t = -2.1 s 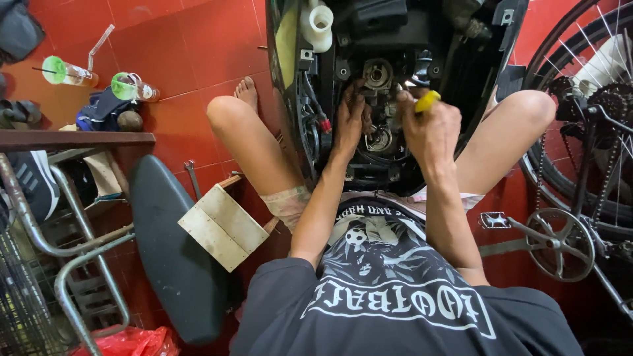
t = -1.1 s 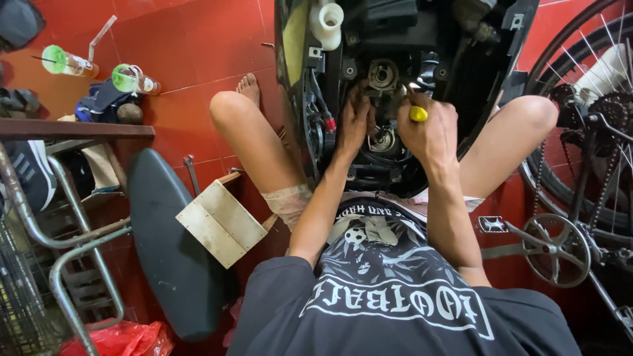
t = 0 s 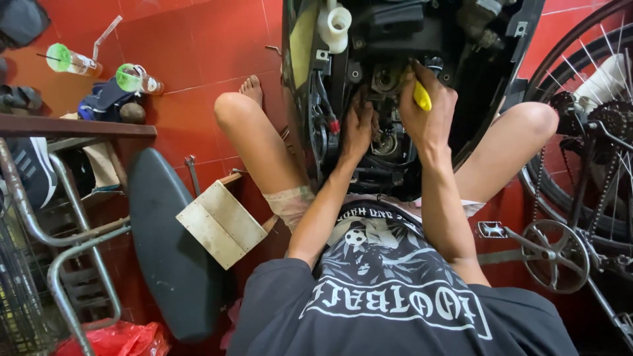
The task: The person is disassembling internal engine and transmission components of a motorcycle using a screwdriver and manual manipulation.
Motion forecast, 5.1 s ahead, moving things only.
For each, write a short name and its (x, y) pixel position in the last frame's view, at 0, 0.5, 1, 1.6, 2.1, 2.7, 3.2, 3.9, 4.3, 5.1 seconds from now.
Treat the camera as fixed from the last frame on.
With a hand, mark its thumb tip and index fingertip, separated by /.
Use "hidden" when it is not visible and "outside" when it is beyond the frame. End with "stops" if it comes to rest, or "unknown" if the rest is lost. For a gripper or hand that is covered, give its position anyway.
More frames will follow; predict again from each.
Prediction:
yellow-handled paintbrush: (416, 87) (400, 83) (416, 95) (402, 84) (419, 82) (384, 83) (376, 87) (396, 87) (398, 87) (403, 91)
right hand: (409, 76)/(407, 64) (400, 76)/(394, 79) (416, 85)/(410, 90) (397, 81)/(396, 87) (411, 86)/(431, 99) (383, 101)/(391, 91) (385, 95)/(393, 100) (385, 82)/(389, 76) (392, 80)/(397, 87) (396, 91)/(400, 84)

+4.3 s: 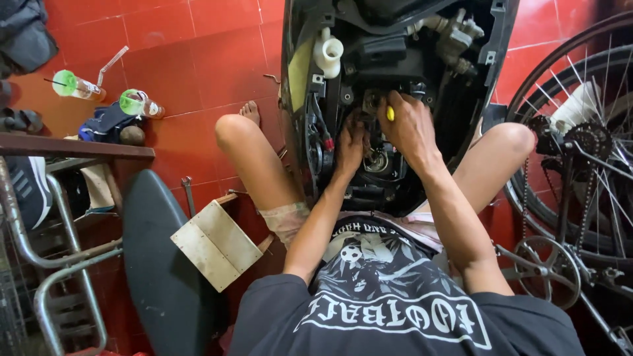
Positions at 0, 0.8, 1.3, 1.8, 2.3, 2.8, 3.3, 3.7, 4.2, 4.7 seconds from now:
yellow-handled paintbrush: (387, 110) (391, 113) (386, 103) (389, 118) (384, 108) (388, 111) (396, 106) (392, 112) (401, 107) (398, 113)
right hand: (381, 103)/(385, 110) (385, 113)/(388, 107) (381, 106)/(383, 101) (378, 116)/(381, 109) (383, 112)/(386, 115) (387, 108)/(385, 106) (394, 97)/(392, 111) (386, 115)/(386, 109) (399, 100)/(393, 100) (389, 117)/(391, 110)

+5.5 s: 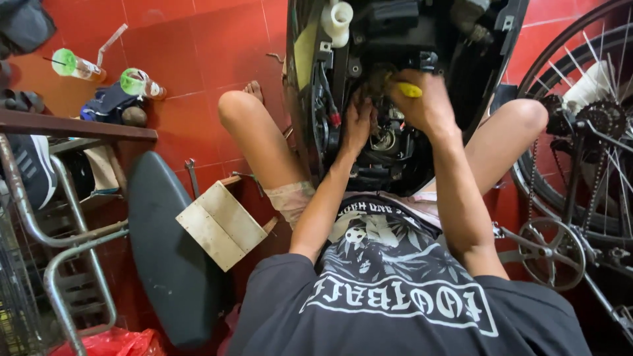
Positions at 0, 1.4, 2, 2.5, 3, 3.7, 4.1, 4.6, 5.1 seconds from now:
yellow-handled paintbrush: (398, 85) (418, 78) (412, 97) (449, 118) (399, 122) (376, 123) (379, 123) (385, 119) (395, 111)
metal T-handle socket wrench: (373, 120) (373, 119) (373, 120) (371, 119) (366, 120) (353, 141) stops
left hand: (367, 99)/(369, 89) (367, 100)/(367, 86) (366, 101)/(368, 87) (366, 102)/(365, 85) (370, 102)/(376, 92) (355, 119)/(361, 114) stops
right hand: (390, 90)/(388, 82) (408, 71)/(406, 72) (403, 94)/(403, 93) (457, 90)/(439, 113) (391, 125)/(396, 125) (383, 125)/(385, 121) (384, 124)/(385, 125) (380, 133)/(391, 128) (384, 125)/(396, 126)

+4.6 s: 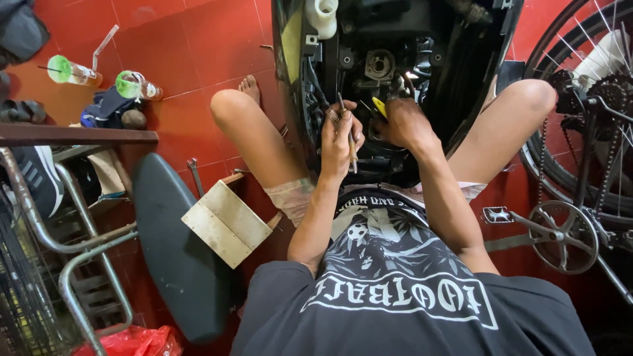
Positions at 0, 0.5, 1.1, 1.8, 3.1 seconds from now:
yellow-handled paintbrush: (382, 109) (392, 100) (425, 108) (429, 123) (431, 122)
metal T-handle socket wrench: (348, 133) (349, 133) (366, 139) stops
carburetor slide with black diaphragm and needle: hidden (382, 106) (392, 101) (397, 112) (385, 111)
left hand: (348, 114)/(354, 106) (349, 113)/(355, 106) (371, 109)/(387, 124) (379, 118)/(383, 118) (384, 120)/(384, 127)
right hand: (377, 124)/(389, 117) (380, 116)/(393, 116) (394, 111)/(389, 92) (399, 113)/(397, 98) (393, 119)/(399, 102)

